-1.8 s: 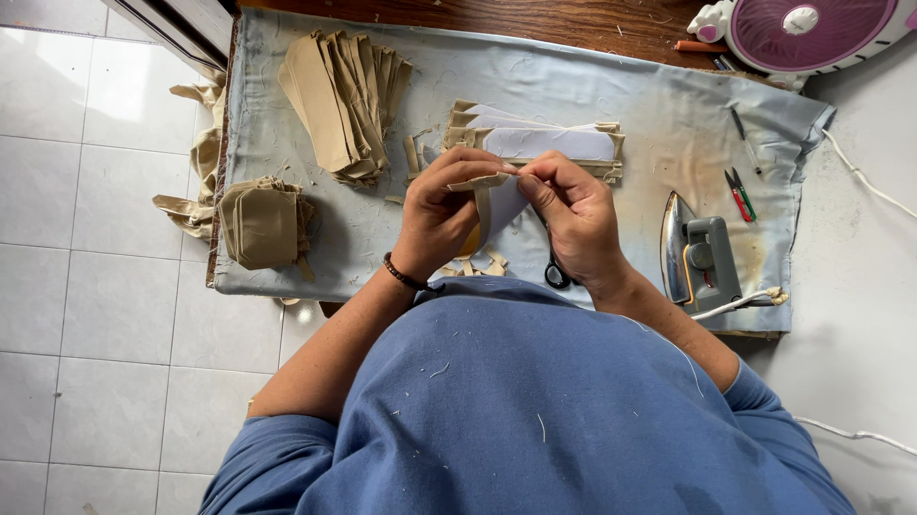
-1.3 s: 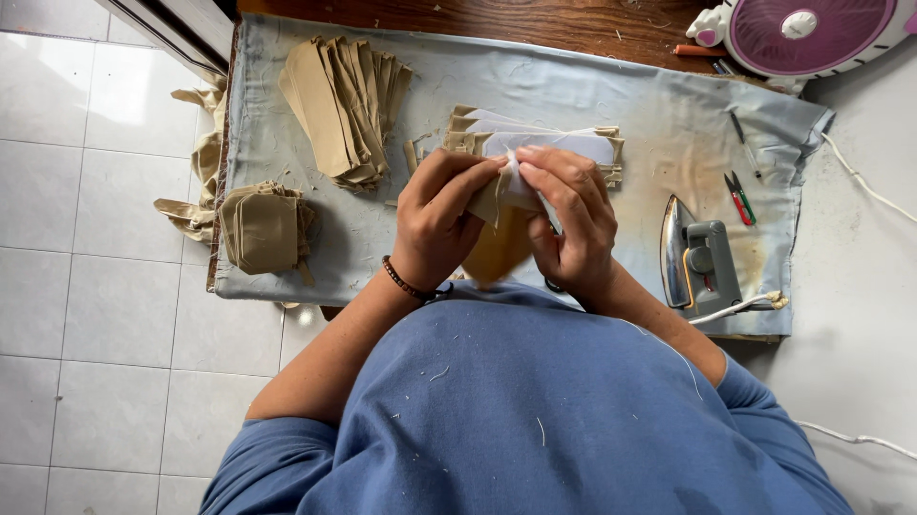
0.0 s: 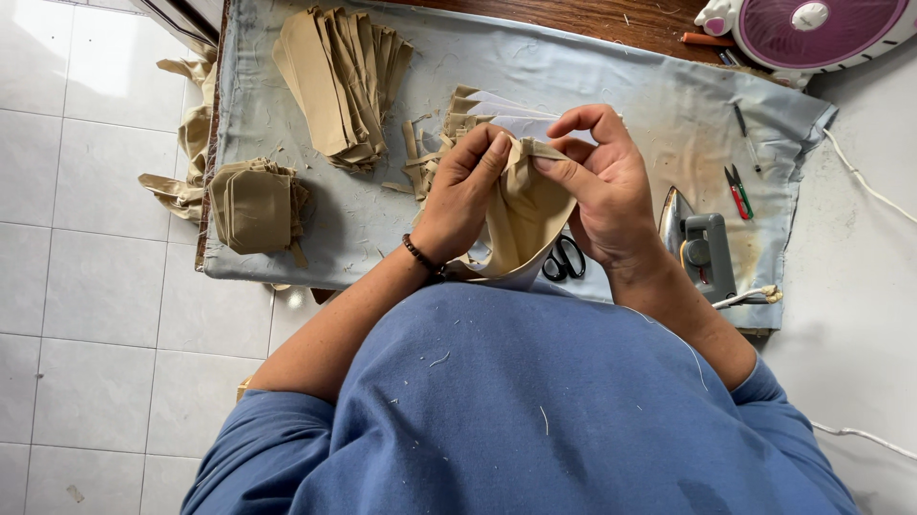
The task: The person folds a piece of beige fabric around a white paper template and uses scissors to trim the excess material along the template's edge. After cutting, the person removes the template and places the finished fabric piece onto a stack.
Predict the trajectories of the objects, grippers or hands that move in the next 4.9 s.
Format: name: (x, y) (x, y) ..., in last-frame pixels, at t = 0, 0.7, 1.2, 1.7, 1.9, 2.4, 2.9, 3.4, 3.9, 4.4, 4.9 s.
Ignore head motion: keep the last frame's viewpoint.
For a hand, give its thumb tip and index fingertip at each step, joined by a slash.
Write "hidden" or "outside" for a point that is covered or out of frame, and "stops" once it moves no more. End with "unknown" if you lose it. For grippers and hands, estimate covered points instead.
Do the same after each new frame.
beige fabric cuff piece with white lining: (524, 212) (527, 207) (533, 190) (521, 187) (505, 169) (524, 189) (567, 158) (552, 138) (538, 160) (544, 169) (548, 174)
left hand: (502, 133)/(521, 150) (527, 127)/(535, 146) (553, 150)/(527, 136) (530, 159)/(536, 160) (516, 158)/(518, 156) (514, 164)/(517, 169) (494, 174)/(513, 190) (532, 155)/(542, 143) (512, 141)/(532, 77) (537, 180)/(534, 79) (546, 189)/(535, 91)
right hand: (540, 153)/(554, 133) (561, 154)/(562, 136) (568, 128)/(600, 118) (562, 126)/(566, 127) (573, 138)/(570, 134) (541, 150)/(553, 172) (628, 102)/(628, 106) (546, 167)/(549, 140) (565, 142)/(568, 141) (560, 150)/(563, 147) (574, 156)/(578, 149)

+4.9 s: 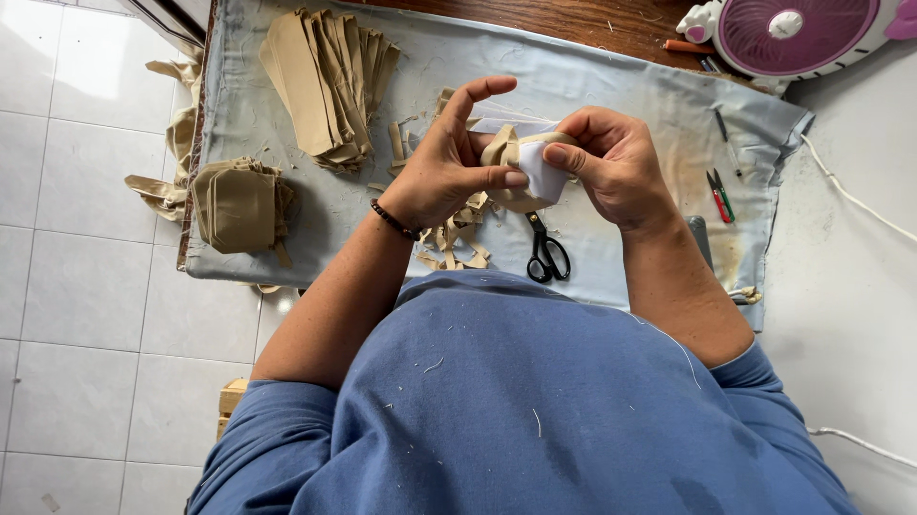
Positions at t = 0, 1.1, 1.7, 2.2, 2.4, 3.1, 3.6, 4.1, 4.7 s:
beige fabric cuff piece with white lining: (524, 169) (476, 160) (494, 174) (494, 182) (497, 182) (524, 114) (512, 147) (502, 178) (478, 156)
left hand: (520, 183)/(511, 87) (508, 182)/(478, 93) (493, 184)/(470, 120) (503, 182)/(489, 93) (498, 181)/(494, 92) (494, 147)/(455, 119) (494, 147)/(440, 125) (513, 172)/(483, 115) (518, 167)/(479, 103)
right hand: (550, 151)/(554, 145) (513, 175)/(518, 172) (515, 175)/(529, 159) (530, 164)/(528, 156) (530, 166)/(532, 155) (504, 180)/(522, 168) (521, 182)/(532, 178) (535, 173)/(552, 143) (523, 159)/(530, 162)

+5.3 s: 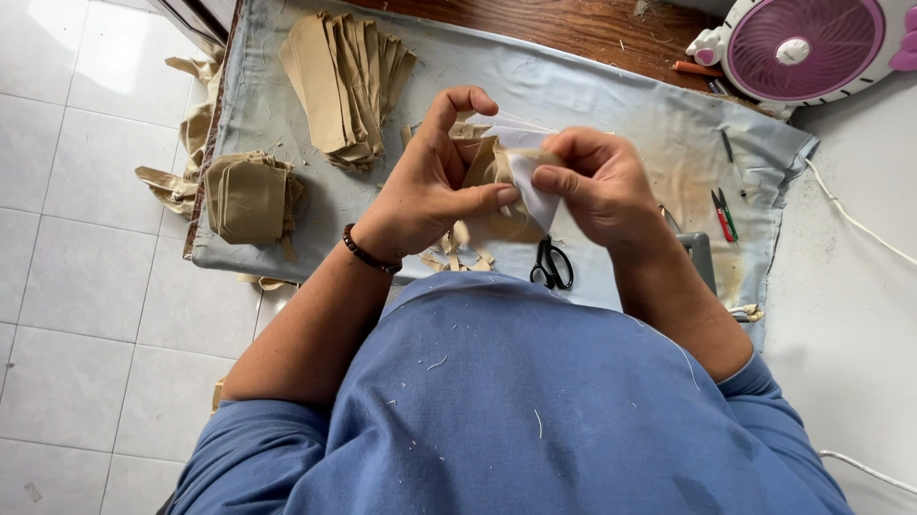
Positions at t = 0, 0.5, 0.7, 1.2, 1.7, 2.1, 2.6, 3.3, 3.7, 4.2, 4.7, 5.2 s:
beige fabric cuff piece with white lining: (516, 189) (559, 145) (557, 152) (526, 192) (553, 169) (530, 162) (520, 170) (524, 145) (512, 155) (500, 167) (498, 148) (486, 153)
left hand: (512, 194)/(492, 119) (498, 116)/(454, 110) (477, 111)/(424, 107) (508, 142)/(472, 124) (508, 171)/(506, 161) (484, 144)/(478, 144) (496, 150)/(492, 159) (447, 125)/(449, 131) (454, 148)/(452, 140) (449, 153)/(454, 141) (393, 129)/(400, 126) (394, 127)/(392, 112)
right hand: (541, 175)/(547, 172) (515, 207)/(510, 182) (510, 213)/(498, 184) (535, 168)/(542, 162) (538, 161)/(547, 161) (548, 142)/(553, 150) (549, 145)/(551, 150) (549, 155)/(550, 162) (558, 148)/(569, 125) (547, 169)/(547, 157) (607, 136)/(608, 142) (578, 152)/(584, 143)

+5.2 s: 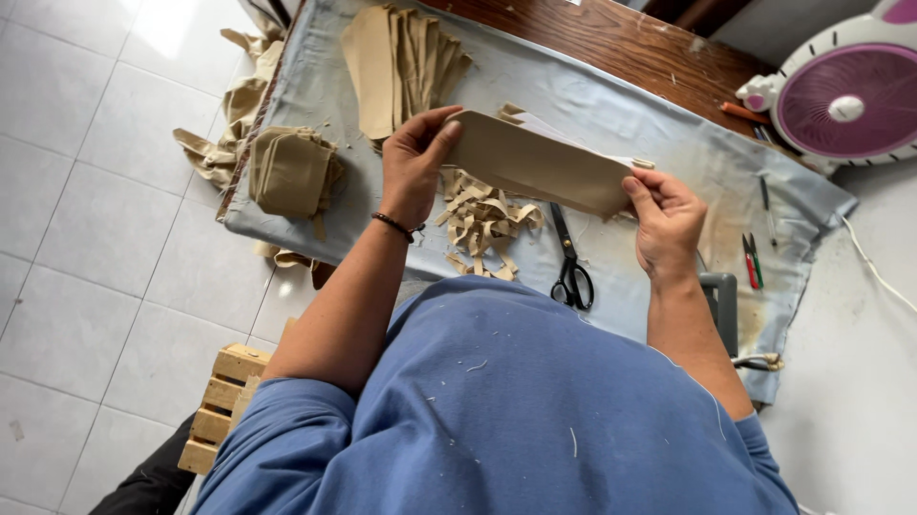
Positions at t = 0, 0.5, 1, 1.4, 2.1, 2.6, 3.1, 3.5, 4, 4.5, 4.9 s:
beige fabric cuff piece with white lining: (539, 163) (541, 168) (536, 183) (526, 170) (531, 159) (543, 162) (387, 53) (378, 79) (386, 71) stops
left hand: (456, 124)/(456, 109) (449, 127)/(452, 129) (464, 129)/(473, 129) (446, 121)/(452, 129) (457, 131)/(454, 133) (446, 132)/(450, 140) (378, 116)/(368, 112) (376, 139)/(374, 147) (511, 144)/(514, 142) (535, 161)/(533, 154) (537, 179)/(543, 159)
right hand: (628, 176)/(635, 168) (637, 170)/(637, 177) (628, 172)/(626, 182) (613, 180)/(623, 172) (626, 168)/(628, 170) (639, 167)/(641, 170) (609, 192)/(612, 178) (570, 254)/(578, 249) (565, 279)/(576, 272) (572, 298)/(585, 280) (583, 249)/(580, 251)

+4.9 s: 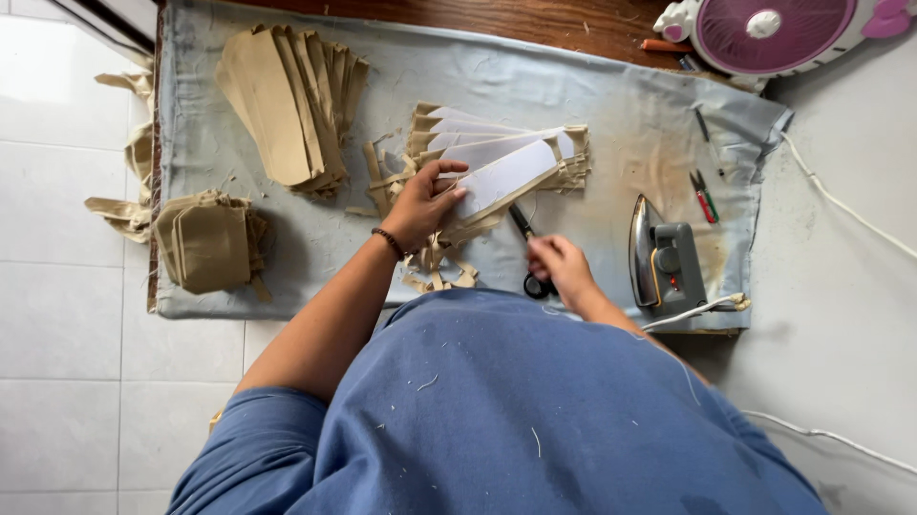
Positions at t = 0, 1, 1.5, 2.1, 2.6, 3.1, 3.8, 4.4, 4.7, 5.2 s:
beige fabric piece with white template: (502, 179) (422, 248) (349, 237) (376, 261) (372, 262) (374, 271) (385, 281) (375, 268) (380, 286) (385, 276)
large black scissors: (530, 246) (530, 244) (525, 252) (496, 250) (495, 249) (492, 256) (489, 256) (504, 257) stops
left hand: (461, 191)/(462, 166) (443, 218)/(435, 201) (378, 219)/(363, 209) (398, 230)/(384, 229) (398, 224)/(384, 228) (410, 233)/(394, 237) (425, 244)/(412, 245) (396, 229)/(391, 226) (416, 254)/(408, 253) (418, 247)/(406, 248)
right hand: (531, 241)/(530, 241) (533, 278)/(549, 264) (542, 293)/(535, 283) (505, 308)/(513, 280) (502, 298)/(521, 285) (499, 305)/(523, 292) (492, 303)/(518, 295) (514, 313)/(535, 298) (512, 314)/(534, 296) (515, 303)/(542, 291)

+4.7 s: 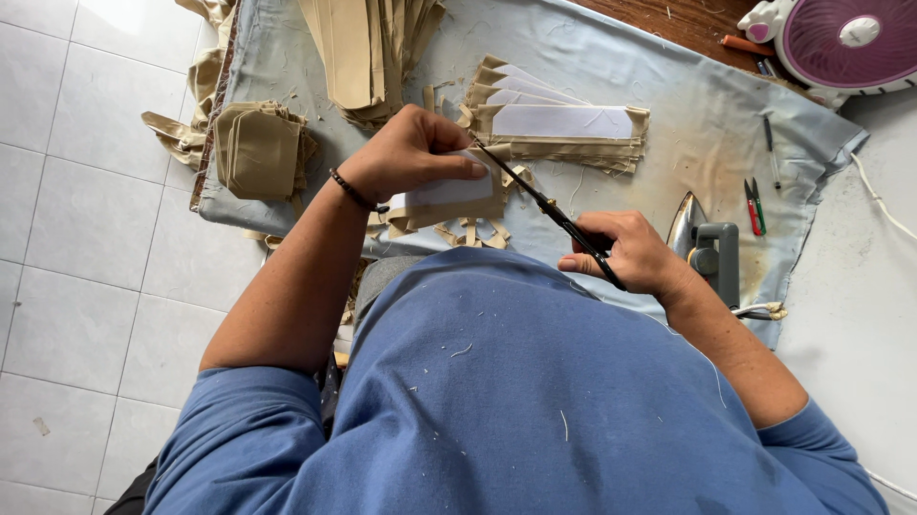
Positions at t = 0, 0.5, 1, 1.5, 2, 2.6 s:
beige fabric piece with white template: (444, 190) (445, 191) (483, 194) (548, 155) (499, 156) (486, 175)
large black scissors: (552, 210) (555, 210) (583, 112) (745, 102) (612, 187) (555, 191)
left hand: (482, 172)/(473, 171) (480, 174)/(467, 174) (526, 184)/(523, 176) (467, 171)/(464, 152) (466, 105)/(457, 84) (515, 133)/(494, 124)
right hand: (556, 263)/(580, 252) (560, 254)/(590, 249) (517, 190)/(539, 179) (648, 142)/(678, 149) (572, 232)/(586, 234) (550, 238)/(570, 238)

